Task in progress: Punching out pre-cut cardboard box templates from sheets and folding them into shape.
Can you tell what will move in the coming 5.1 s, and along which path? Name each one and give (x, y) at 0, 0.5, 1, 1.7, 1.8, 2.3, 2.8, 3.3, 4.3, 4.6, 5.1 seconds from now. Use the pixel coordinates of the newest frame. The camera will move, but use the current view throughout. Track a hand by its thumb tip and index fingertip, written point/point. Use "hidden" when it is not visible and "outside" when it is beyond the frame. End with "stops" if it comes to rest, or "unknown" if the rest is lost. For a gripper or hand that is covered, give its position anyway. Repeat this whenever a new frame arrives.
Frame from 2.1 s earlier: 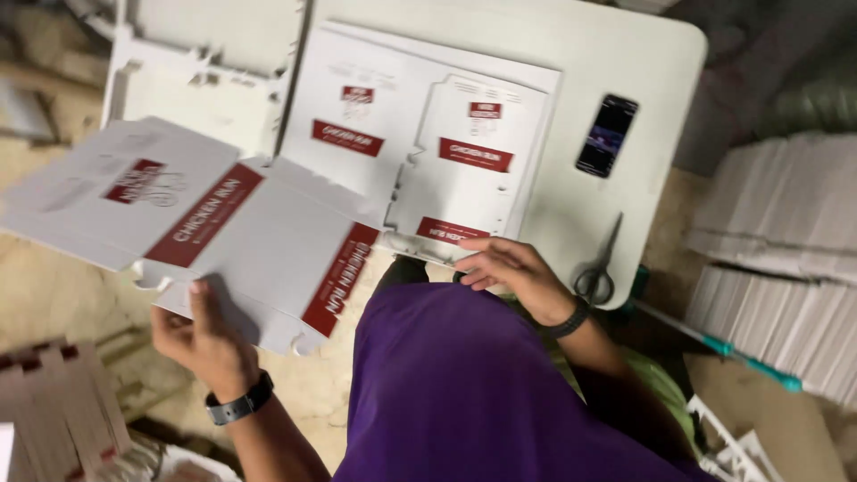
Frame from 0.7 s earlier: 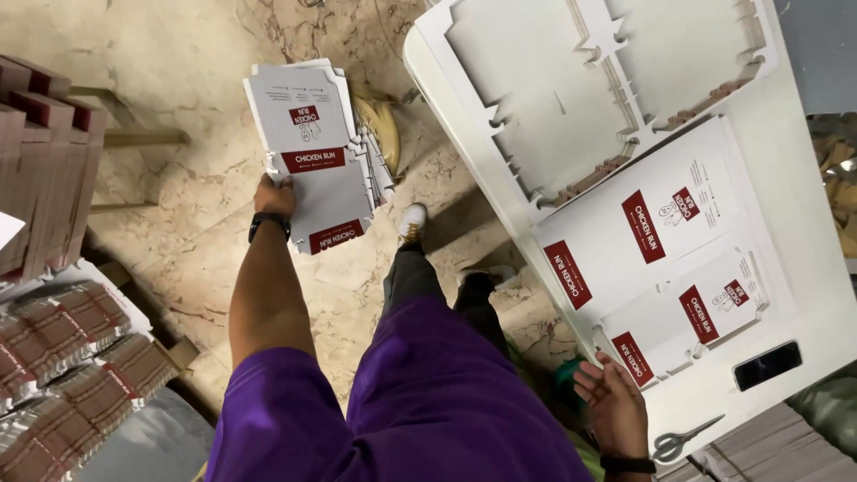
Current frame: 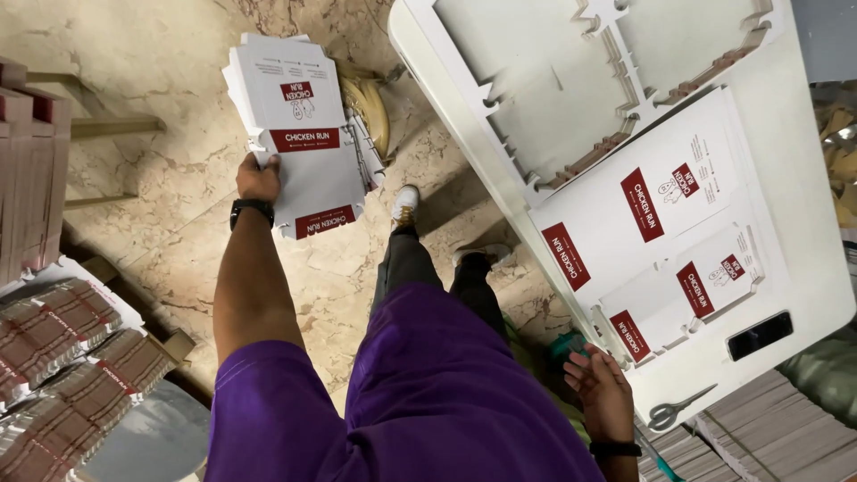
die-cut cardboard sheets with white frame: (659, 241) (659, 241) (659, 241) (652, 227) (651, 227) (648, 231) (643, 238) (641, 237) (645, 242) (641, 238) (646, 250)
left hand: (273, 156)/(271, 156) (303, 185)/(276, 166) (559, 248)/(565, 247) (548, 248)/(533, 231) (557, 245)/(541, 229) (570, 247)/(551, 240) (553, 253)/(535, 248) (553, 253)/(535, 251) (553, 254)/(536, 255) (565, 259)/(546, 261) (675, 301)/(732, 256)
right hand: (596, 354)/(585, 345) (576, 362)/(566, 354) (602, 367)/(591, 361) (613, 365)/(665, 351) (619, 369)/(669, 357) (620, 366)/(638, 358) (638, 382)/(668, 369) (650, 393)/(664, 373) (662, 402)/(683, 384) (683, 311)/(695, 302) (686, 231)/(689, 237)

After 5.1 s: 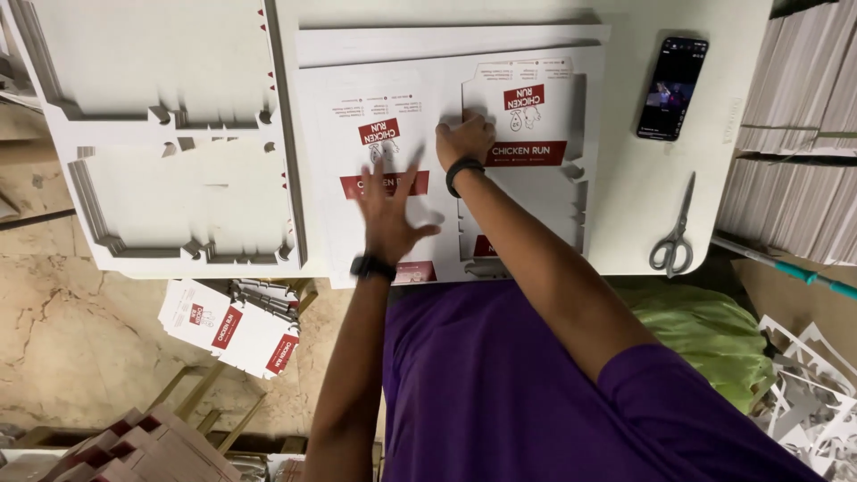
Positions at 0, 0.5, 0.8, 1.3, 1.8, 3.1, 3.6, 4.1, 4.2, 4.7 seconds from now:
die-cut cardboard sheets with white frame: (449, 167) (442, 152) (449, 151) (450, 148) (449, 151) (441, 151) (457, 163) (447, 142) (444, 138) (439, 151)
left hand: (440, 229)/(417, 160) (445, 203)/(427, 120) (445, 201)/(430, 110) (444, 200)/(423, 122) (446, 200)/(427, 113) (343, 114)/(311, 104) (347, 100)/(333, 102) (336, 101)/(318, 119) (330, 78)/(319, 116) (313, 104)/(328, 122)
right hand: (443, 127)/(465, 118) (429, 122)/(445, 132) (439, 85)/(454, 96) (417, 120)/(426, 123) (450, 78)/(429, 135) (429, 110)/(422, 146) (417, 111)/(426, 127) (339, 125)/(343, 144) (335, 104)/(348, 145) (339, 109)/(349, 150)

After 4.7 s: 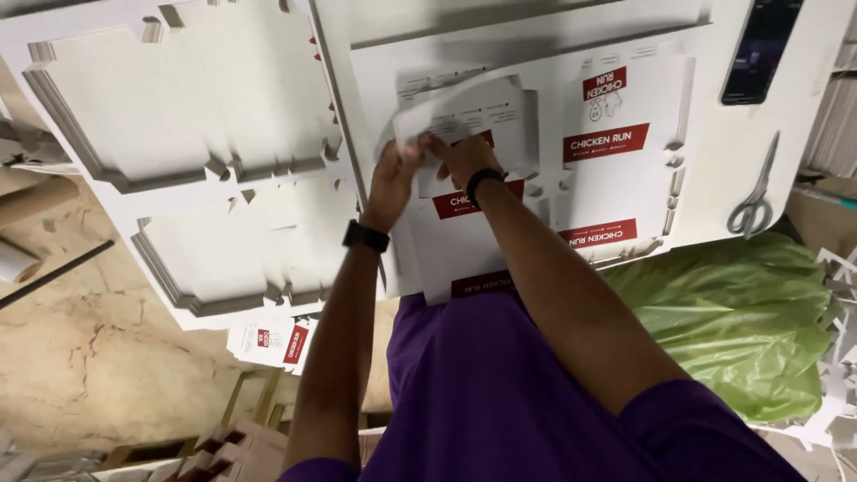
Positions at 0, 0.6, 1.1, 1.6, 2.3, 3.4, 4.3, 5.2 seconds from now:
die-cut cardboard sheets with white frame: (549, 167) (545, 161) (547, 153) (551, 151) (566, 144) (555, 165) (550, 157) (561, 181)
left hand: (413, 143)/(423, 153) (391, 139)/(421, 175) (401, 150)/(420, 195) (406, 149)/(417, 189) (439, 229)/(449, 265) (458, 271)/(434, 263) (455, 266)/(444, 275) (480, 276)/(467, 276)
right hand: (424, 132)/(438, 172) (426, 201)/(450, 216) (425, 195)/(452, 212) (427, 194)/(458, 209) (442, 199)/(452, 202) (457, 214)/(466, 227) (484, 273)/(494, 272) (468, 289)/(488, 284)

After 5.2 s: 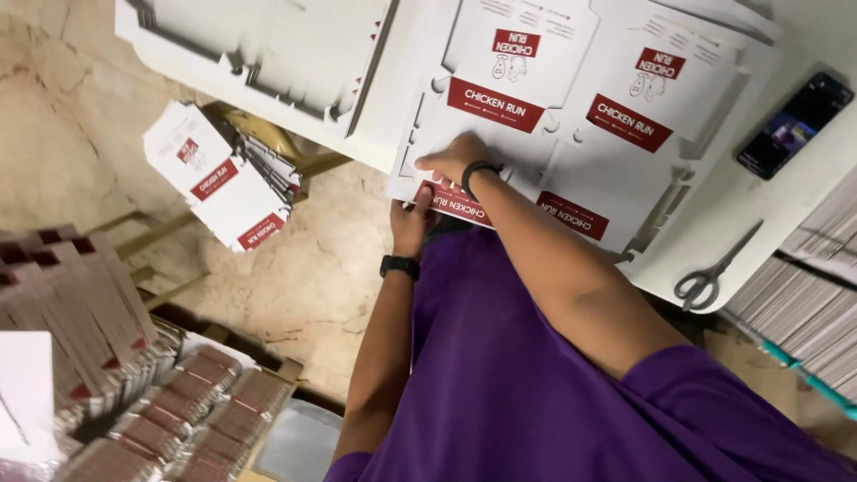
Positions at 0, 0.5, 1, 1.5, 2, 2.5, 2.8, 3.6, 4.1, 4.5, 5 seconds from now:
die-cut cardboard sheets with white frame: (562, 120) (567, 110) (566, 112) (566, 114) (561, 112) (558, 112) (560, 107) (561, 116) (557, 122) (561, 113) (579, 101)
left hand: (432, 181)/(417, 186) (441, 184)/(426, 200) (444, 194)/(444, 207) (444, 198)/(436, 209) (444, 209)/(441, 213) (421, 186)/(418, 199) (420, 195)/(411, 204) (404, 169)/(392, 197) (404, 177)/(386, 195) (414, 168)/(410, 193) (429, 181)/(417, 208)
right hand: (416, 167)/(437, 181) (449, 203)/(467, 209) (449, 202)/(465, 206) (452, 200)/(463, 205) (454, 195)/(463, 201) (401, 188)/(434, 206) (401, 181)/(434, 199) (395, 177)/(427, 190) (417, 175)/(435, 171) (423, 175)/(438, 175) (432, 189)/(437, 173)

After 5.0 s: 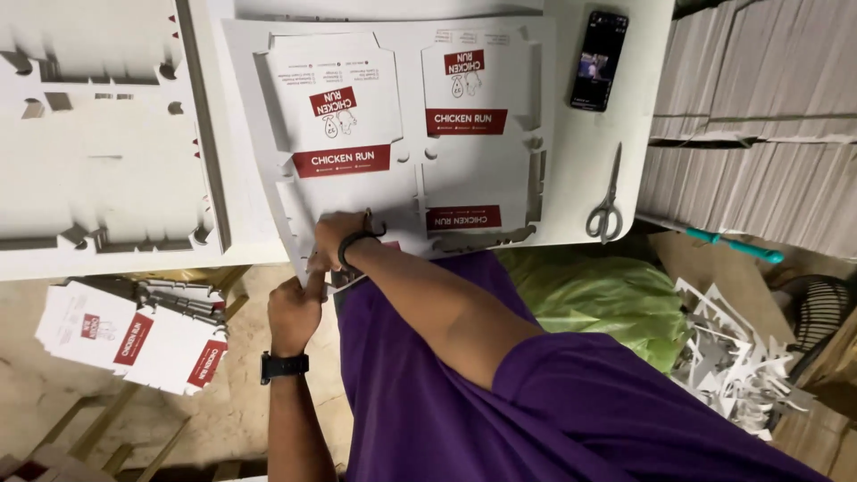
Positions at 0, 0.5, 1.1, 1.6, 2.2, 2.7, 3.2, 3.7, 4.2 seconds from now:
die-cut cardboard sheets with white frame: (412, 141) (402, 155) (402, 174) (410, 157) (414, 157) (418, 164) (405, 159) (422, 160) (404, 157)
left hand: (321, 270)/(325, 296) (376, 299)/(352, 330) (289, 268)/(264, 298) (391, 265)/(403, 187) (394, 261)/(400, 185) (396, 264)/(401, 187) (412, 261)/(389, 171) (417, 262)/(395, 171) (412, 251)/(389, 173)
right hand: (334, 269)/(332, 252) (350, 249)/(362, 247) (367, 264)/(359, 280) (367, 265)/(362, 270) (387, 270)/(378, 278) (399, 270)/(375, 274) (429, 251)/(405, 273) (442, 234)/(423, 251) (418, 250)/(403, 288)

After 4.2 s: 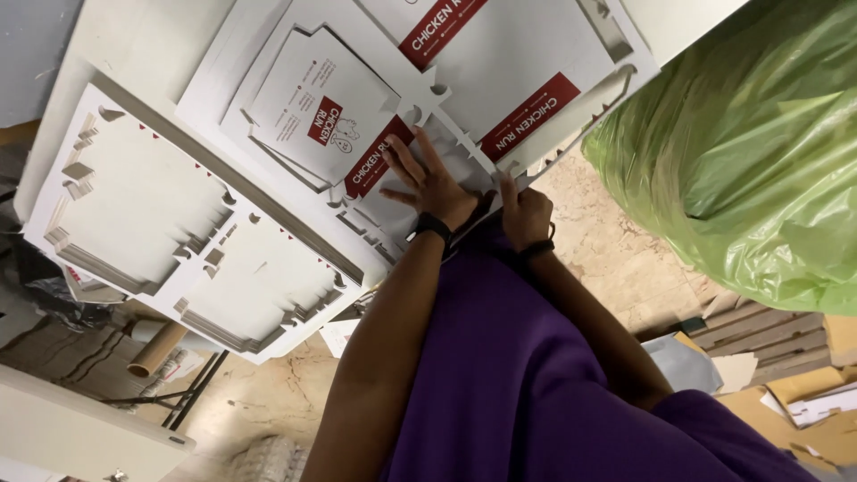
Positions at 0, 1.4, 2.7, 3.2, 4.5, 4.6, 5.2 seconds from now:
die-cut cardboard sheets with white frame: (423, 94) (419, 108) (417, 93) (416, 105) (352, 196) (329, 227) (173, 324)
left hand: (494, 183)/(415, 130) (366, 217)/(332, 186) (343, 221)/(332, 200) (330, 237)/(317, 206) (329, 369)/(311, 351) (326, 389)/(313, 375) (257, 465)/(238, 454)
right hand: (501, 176)/(514, 217) (526, 169)/(520, 204) (596, 3)/outside outside outside outside (51, 135)/(56, 166)

